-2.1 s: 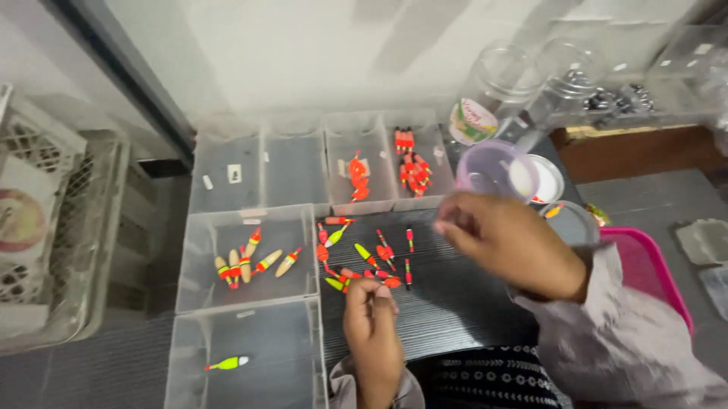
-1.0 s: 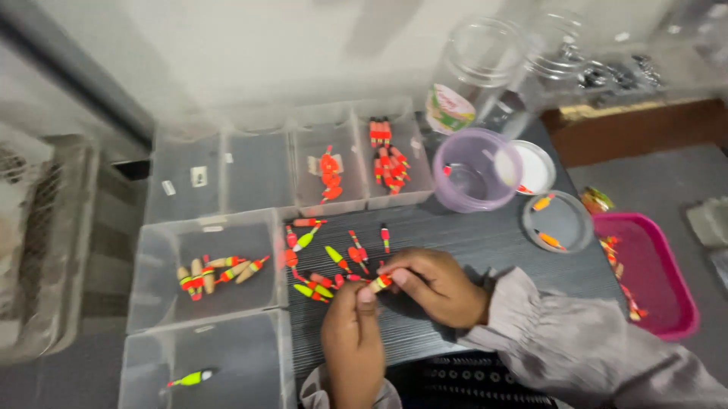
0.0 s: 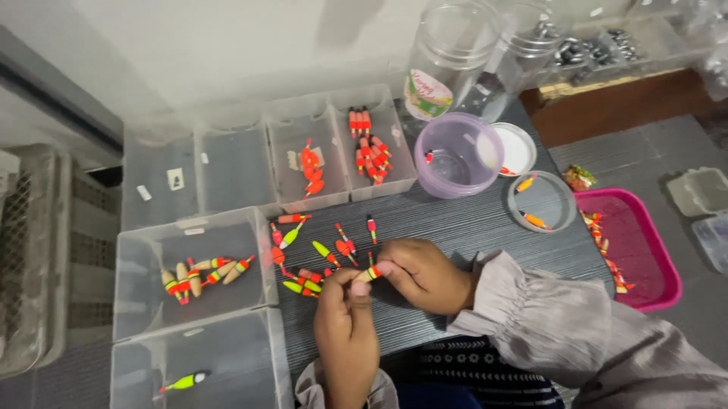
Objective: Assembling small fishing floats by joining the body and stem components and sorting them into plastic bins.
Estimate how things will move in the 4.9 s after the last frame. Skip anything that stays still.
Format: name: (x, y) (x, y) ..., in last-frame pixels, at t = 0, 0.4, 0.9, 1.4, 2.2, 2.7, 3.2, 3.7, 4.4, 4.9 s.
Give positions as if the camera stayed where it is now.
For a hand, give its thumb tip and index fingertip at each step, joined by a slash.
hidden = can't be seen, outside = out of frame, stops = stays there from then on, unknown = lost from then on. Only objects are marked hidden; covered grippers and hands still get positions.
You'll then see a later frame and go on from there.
tan wooden float with orange and yellow bands: (370, 274) (373, 276) (375, 281) (375, 281) (379, 276) (379, 279) (375, 275) (276, 242) (177, 263) (177, 263)
neon yellow float with orange tip: (325, 252) (325, 252) (325, 252) (325, 252) (325, 252) (325, 252) (325, 252) (325, 252) (313, 251) (349, 290)
left hand: (363, 287)/(361, 278) (367, 287)/(365, 284) (361, 290)/(359, 289) (360, 290)/(357, 293) (357, 290)/(357, 283) (351, 291)/(361, 298) (366, 296)/(357, 284) (379, 300)/(361, 298) (339, 297)/(334, 297) (350, 295)/(348, 289)
right hand: (383, 269)/(382, 269) (380, 271)/(384, 274) (377, 275)/(385, 281) (377, 277)/(385, 283) (384, 272)/(388, 275) (383, 274)/(389, 279) (382, 269)/(388, 278) (287, 249)/(294, 256) (324, 264)/(331, 253) (371, 281)/(366, 279)

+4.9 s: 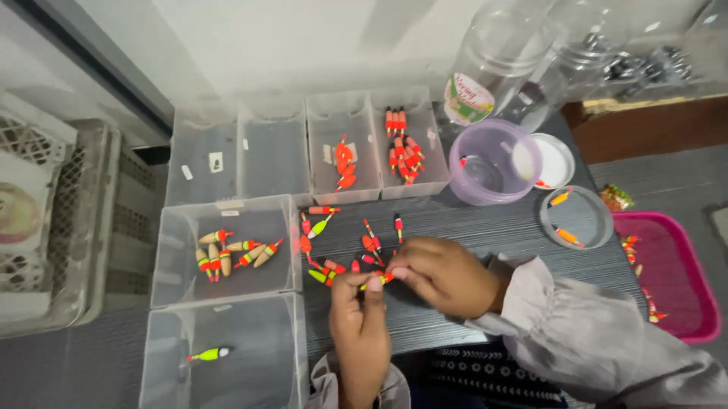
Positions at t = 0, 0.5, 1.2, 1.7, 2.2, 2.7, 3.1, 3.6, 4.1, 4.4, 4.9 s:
neon yellow float with orange tip: (375, 282) (385, 273) (391, 273) (395, 273) (393, 274) (399, 272) (397, 271) (394, 267) (587, 133) (545, 152) (545, 152)
thin pink float with yellow band: (397, 260) (397, 260) (397, 260) (397, 260) (397, 260) (397, 260) (397, 260) (397, 260) (397, 260) (397, 260) (387, 247)
left hand: (378, 285)/(376, 279) (372, 284)/(386, 289) (385, 284)/(388, 283) (391, 286)/(390, 281) (393, 285)/(388, 278) (395, 284)/(394, 281) (384, 282)/(389, 284) (382, 282)/(380, 269) (382, 281)/(373, 263) (366, 285)/(364, 275) (354, 292)/(356, 279)
right hand: (400, 274)/(396, 272) (405, 264)/(402, 265) (407, 264)/(407, 270) (409, 263)/(410, 270) (410, 264)/(411, 269) (411, 261)/(410, 267) (409, 266)/(415, 270) (412, 266)/(414, 265) (603, 138)/(603, 147) (581, 127)/(581, 113) (374, 257)/(379, 241)

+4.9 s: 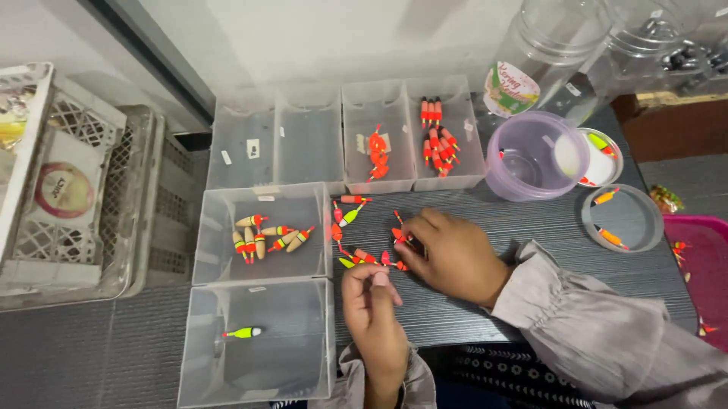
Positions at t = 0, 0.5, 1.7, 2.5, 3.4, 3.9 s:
thin pink float with yellow band: (417, 239) (406, 224) (394, 205) stops
left hand: (382, 282)/(384, 270) (384, 280)/(385, 270) (401, 273)/(409, 274) (389, 272)/(400, 275) (392, 272)/(405, 273) (396, 271)/(409, 278)
right hand: (403, 249)/(409, 232) (401, 278)/(399, 257) (413, 274)/(415, 261) (412, 273)/(404, 250) (410, 277)/(405, 249) (416, 277)/(409, 258)

